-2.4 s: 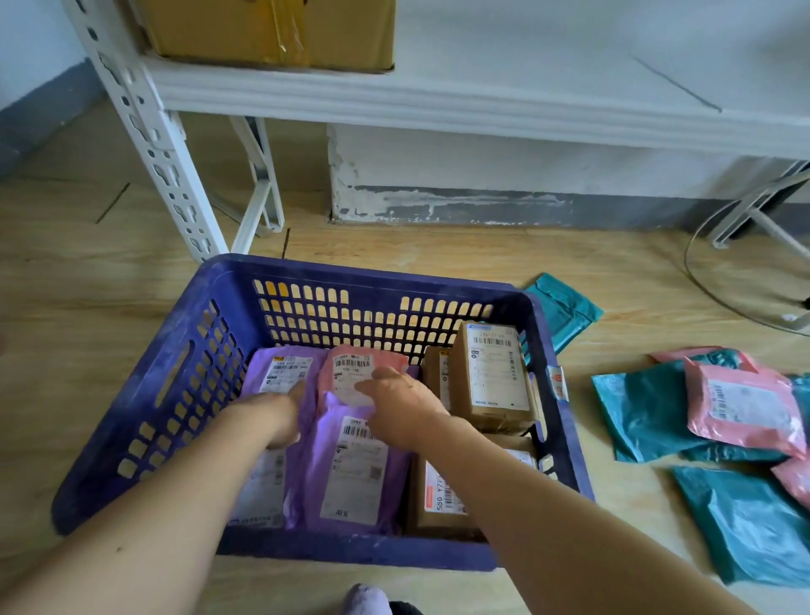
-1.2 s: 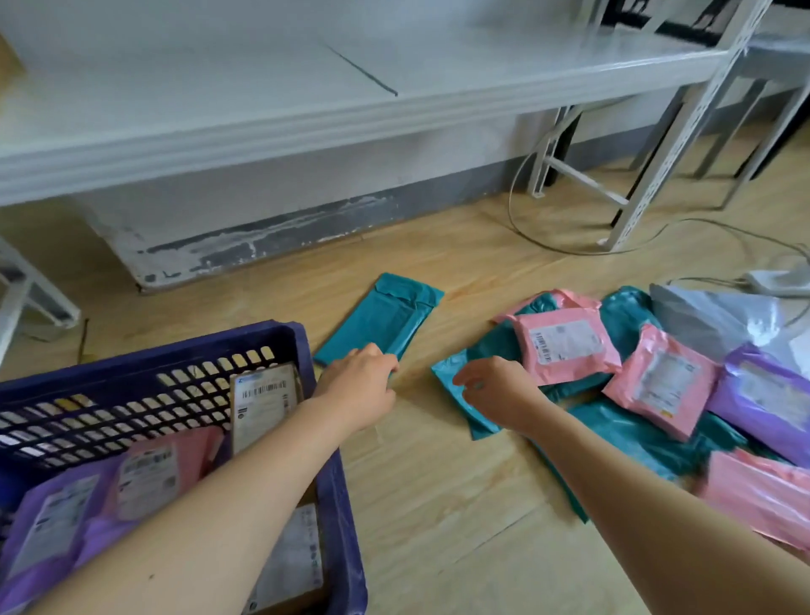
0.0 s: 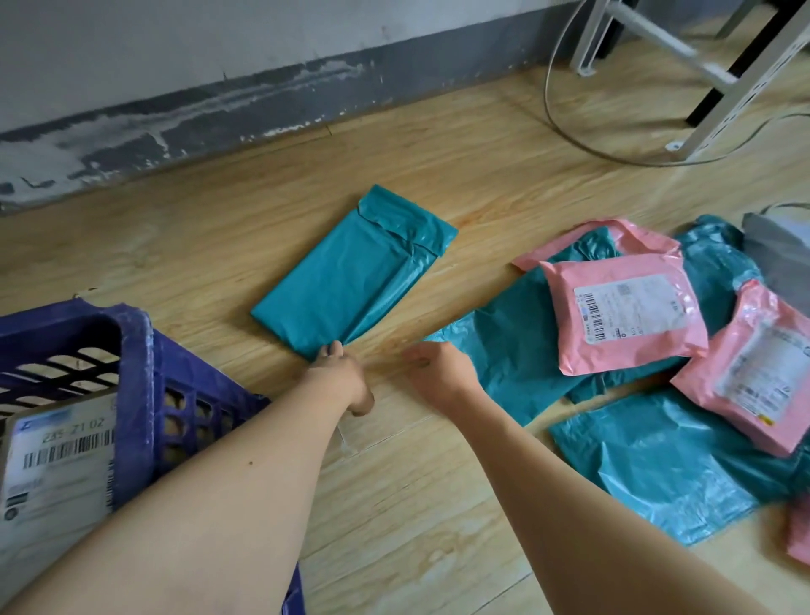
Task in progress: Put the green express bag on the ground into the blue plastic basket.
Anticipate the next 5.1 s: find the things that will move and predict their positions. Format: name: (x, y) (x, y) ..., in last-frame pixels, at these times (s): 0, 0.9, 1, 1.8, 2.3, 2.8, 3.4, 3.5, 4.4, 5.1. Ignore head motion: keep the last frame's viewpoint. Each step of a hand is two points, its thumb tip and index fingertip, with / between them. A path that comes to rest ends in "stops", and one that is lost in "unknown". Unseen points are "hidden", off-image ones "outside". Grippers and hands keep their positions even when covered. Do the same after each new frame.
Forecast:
green express bag: (354, 273) (362, 297) (337, 281) outside outside outside outside outside outside outside
left hand: (352, 398)/(338, 351) outside/(58, 218) outside unknown
right hand: (419, 365)/(399, 352) (443, 361)/(436, 335) (436, 362)/(430, 336) outside outside outside outside outside outside outside

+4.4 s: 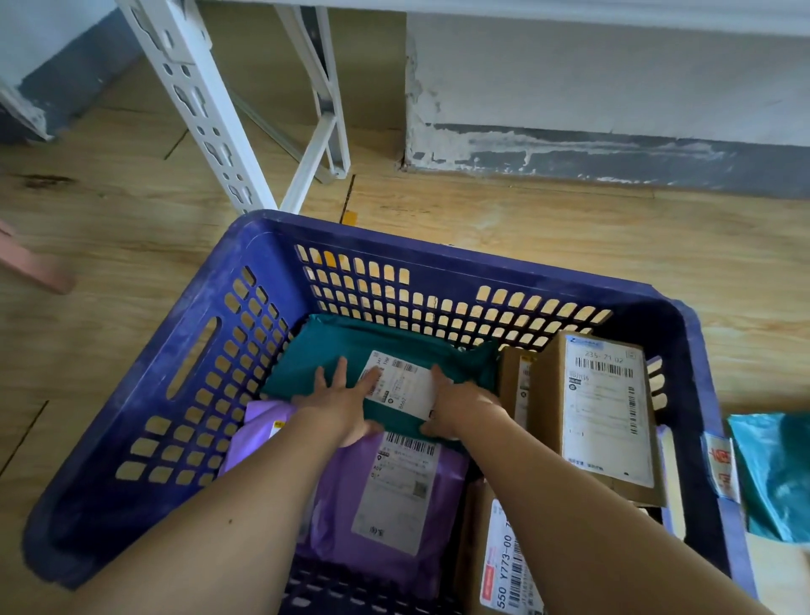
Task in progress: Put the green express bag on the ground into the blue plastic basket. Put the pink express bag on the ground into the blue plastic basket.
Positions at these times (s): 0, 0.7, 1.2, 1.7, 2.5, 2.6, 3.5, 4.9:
left hand: (382, 423)/(375, 364) (428, 369)/(427, 311) outside outside outside outside outside (767, 311)/(801, 400)
right hand: (421, 431)/(435, 359) (528, 388)/(509, 336) outside outside outside outside outside outside

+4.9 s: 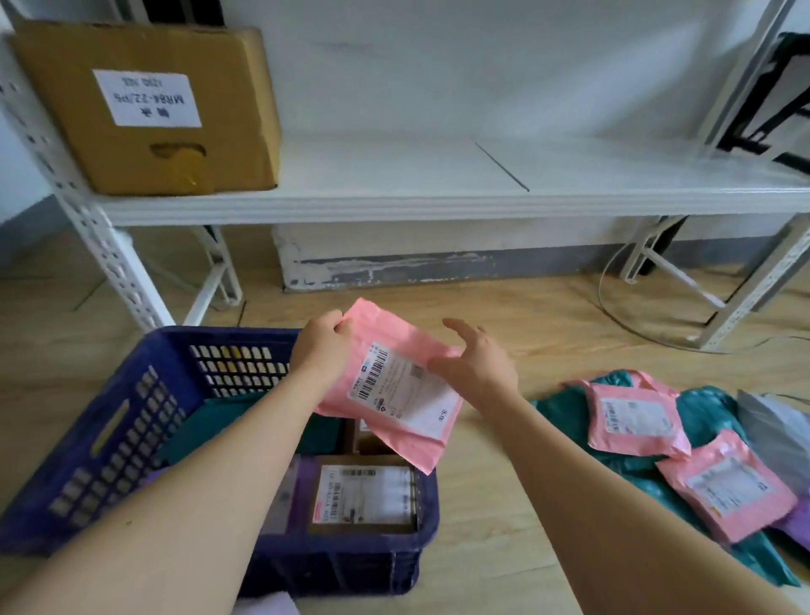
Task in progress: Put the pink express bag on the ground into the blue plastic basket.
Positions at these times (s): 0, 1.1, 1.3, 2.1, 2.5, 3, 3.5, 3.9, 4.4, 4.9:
pink express bag: (392, 384) (165, 466) (162, 498) (179, 512) (179, 514) (177, 479) stops
left hand: (343, 317)/(343, 339) (170, 449)/(168, 461) (171, 471)/(155, 482) (156, 491)/(196, 441) (166, 485)/(199, 445) (197, 439)/(219, 396) (367, 374)/(371, 342) (510, 389)/(515, 356) (582, 411)/(589, 376) (570, 428)/(575, 404)
right hand: (430, 356)/(440, 320) (216, 474)/(202, 476) (185, 505)/(187, 519) (232, 499)/(208, 477) (226, 485)/(207, 476) (253, 429)/(234, 407) (394, 389)/(376, 370) (549, 413)/(526, 396) (634, 440)/(622, 425) (592, 441)/(591, 435)

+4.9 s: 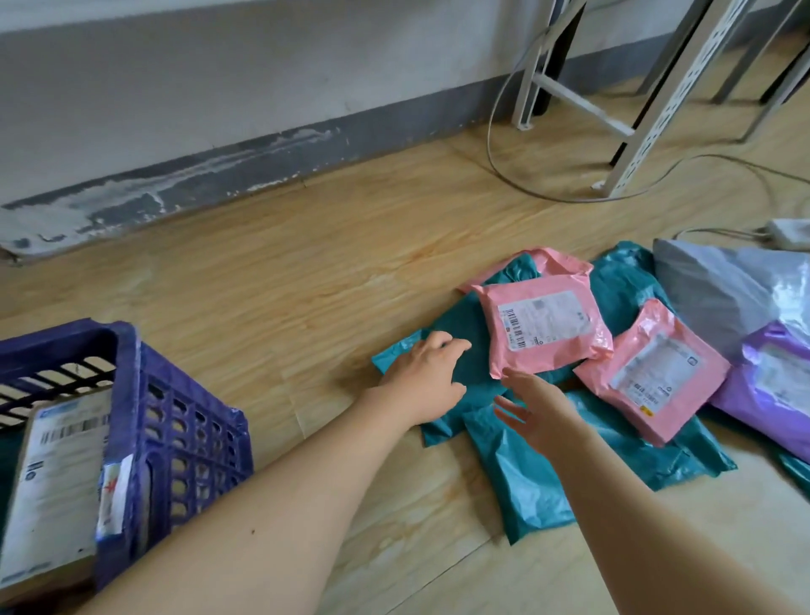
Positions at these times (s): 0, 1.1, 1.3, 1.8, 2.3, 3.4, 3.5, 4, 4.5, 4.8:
pink express bag: (544, 323) (504, 348) (488, 374) (296, 479) outside outside outside outside outside outside
left hand: (462, 379)/(467, 336) (431, 369)/(440, 322) (387, 374)/(400, 311) (186, 607)/(185, 364) outside outside outside outside outside outside
right hand: (498, 379)/(498, 368) (508, 344)/(512, 337) (507, 347)/(489, 334) (253, 432)/(91, 492) unknown

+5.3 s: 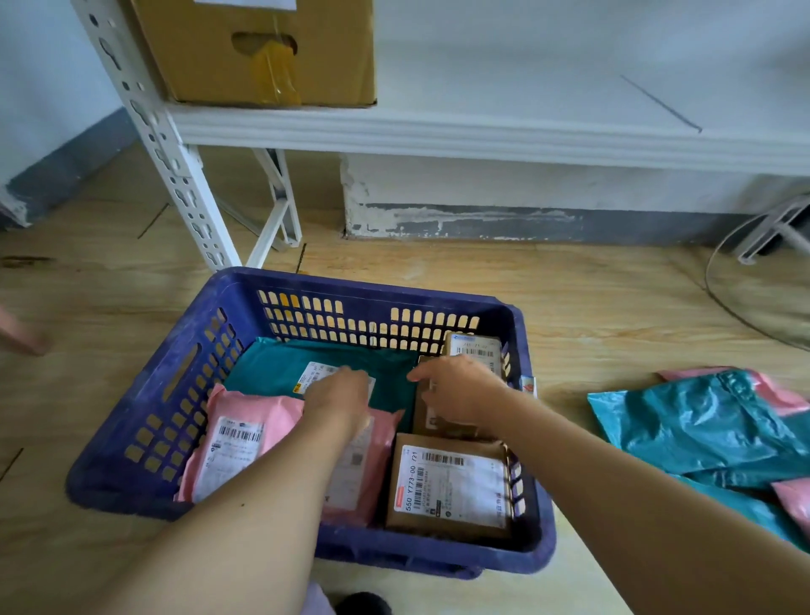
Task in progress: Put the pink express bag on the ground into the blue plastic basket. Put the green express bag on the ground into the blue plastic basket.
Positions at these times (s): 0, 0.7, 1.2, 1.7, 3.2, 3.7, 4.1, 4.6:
green express bag: (747, 511) (747, 511) (747, 511) (747, 511) (785, 520) outside (798, 454) (629, 382)
left hand: (351, 401)/(356, 385) (549, 381)/(549, 376) (691, 428)/(701, 432) (690, 467)/(692, 451) (720, 457)/(706, 464) (709, 389)/(706, 419) (670, 380)/(607, 326) (503, 322)/(476, 306)
right hand: (427, 383)/(401, 368) (645, 423)/(609, 397) (793, 482)/(750, 453) (780, 518)/(751, 497) (767, 587)/(759, 499) outside outside/(793, 423) (676, 352)/(629, 339)

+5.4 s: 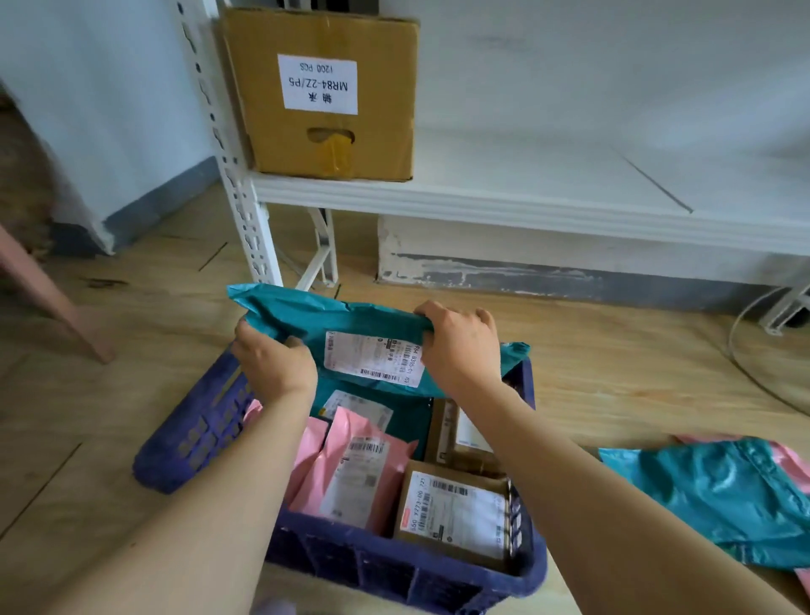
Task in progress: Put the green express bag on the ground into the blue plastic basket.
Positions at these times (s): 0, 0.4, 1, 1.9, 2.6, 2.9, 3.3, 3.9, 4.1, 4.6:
green express bag: (370, 345) (351, 368) (349, 393) (347, 410) (341, 401) stops
left hand: (286, 336)/(246, 321) (274, 354)/(254, 314) (344, 387)/(330, 358) (336, 413)/(319, 386) (384, 380)/(372, 358) (464, 372)/(454, 347) (623, 383)/(611, 346) (715, 503)/(709, 451) (775, 544)/(774, 487) (756, 539)/(754, 491)
right hand: (439, 329)/(417, 309) (390, 336)/(372, 328) (363, 400)/(372, 379) (357, 432)/(374, 405) (401, 381)/(413, 353) (485, 378)/(494, 354) (655, 400)/(655, 378) outside/(795, 550) outside outside

